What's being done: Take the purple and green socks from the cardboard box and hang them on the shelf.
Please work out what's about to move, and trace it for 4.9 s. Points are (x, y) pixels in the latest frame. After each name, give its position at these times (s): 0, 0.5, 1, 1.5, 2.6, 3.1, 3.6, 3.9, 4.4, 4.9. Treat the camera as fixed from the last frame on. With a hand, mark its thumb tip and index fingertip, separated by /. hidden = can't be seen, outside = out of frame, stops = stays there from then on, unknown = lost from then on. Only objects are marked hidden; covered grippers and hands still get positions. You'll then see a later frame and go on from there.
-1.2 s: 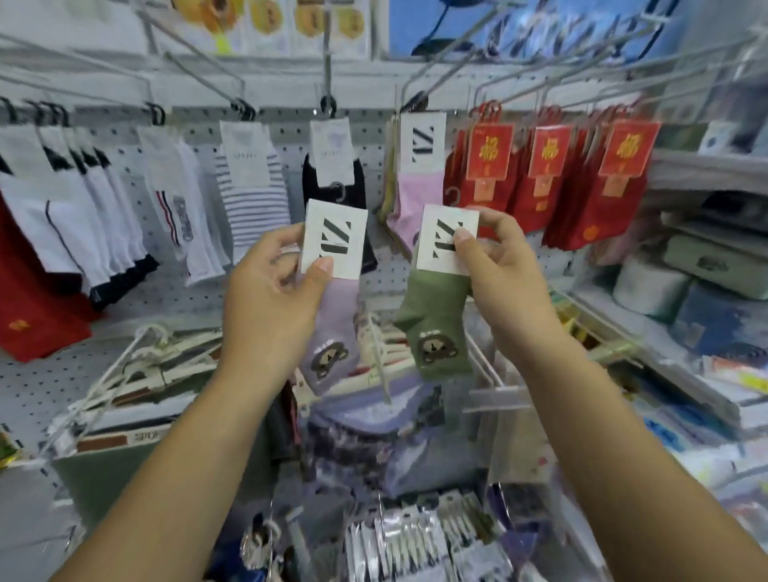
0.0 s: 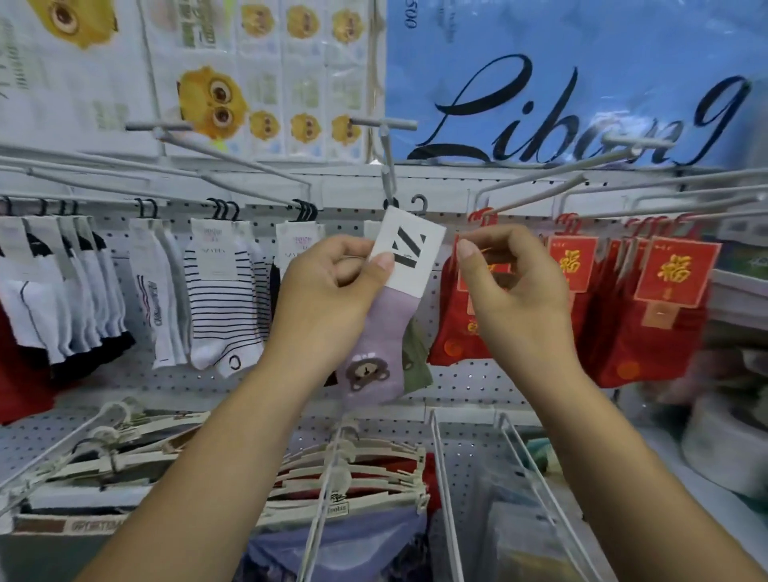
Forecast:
purple bear socks with white label: (386, 312) (386, 312) (396, 357) (409, 373) (386, 315) stops
left hand: (386, 254)/(387, 252) (381, 256)/(352, 246) (431, 255)/(363, 203) (429, 252)/(350, 207) (305, 272)/(295, 259) (189, 262)/(178, 240) (182, 235)/(182, 242) (117, 236)/(101, 224) (126, 241)/(131, 232) outside
right hand: (465, 244)/(464, 244) (497, 242)/(524, 217) (467, 261)/(492, 226) (535, 278)/(561, 245) (490, 288)/(498, 275) (282, 239)/(316, 241) (288, 233)/(312, 233) (205, 229)/(254, 222) (206, 226)/(240, 222) outside/(61, 224)

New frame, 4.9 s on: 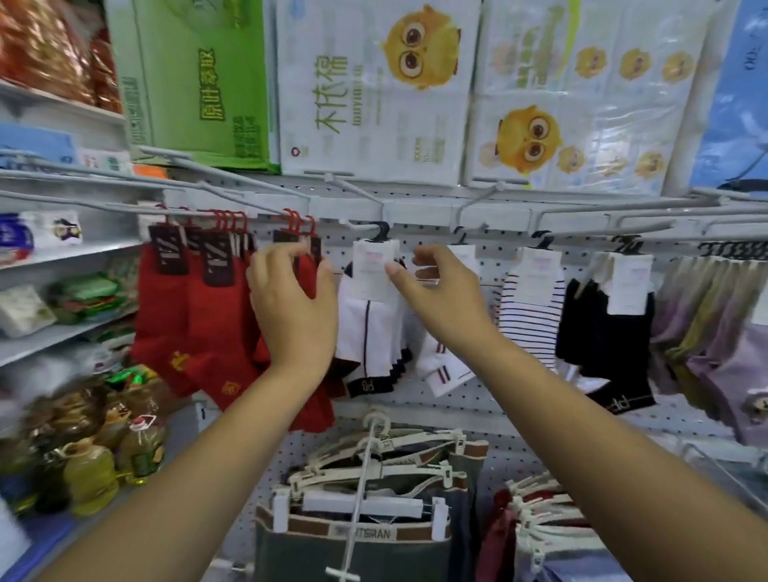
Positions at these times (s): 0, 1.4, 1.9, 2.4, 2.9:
left hand: (324, 262)/(307, 254) (273, 244)/(274, 253) (159, 241)/(139, 232) (163, 235)/(163, 238) (170, 240)/(169, 243)
right hand: (392, 262)/(412, 250) (350, 289)/(370, 260) (222, 253)/(250, 248) (225, 241)/(243, 247) (232, 244)/(246, 250)

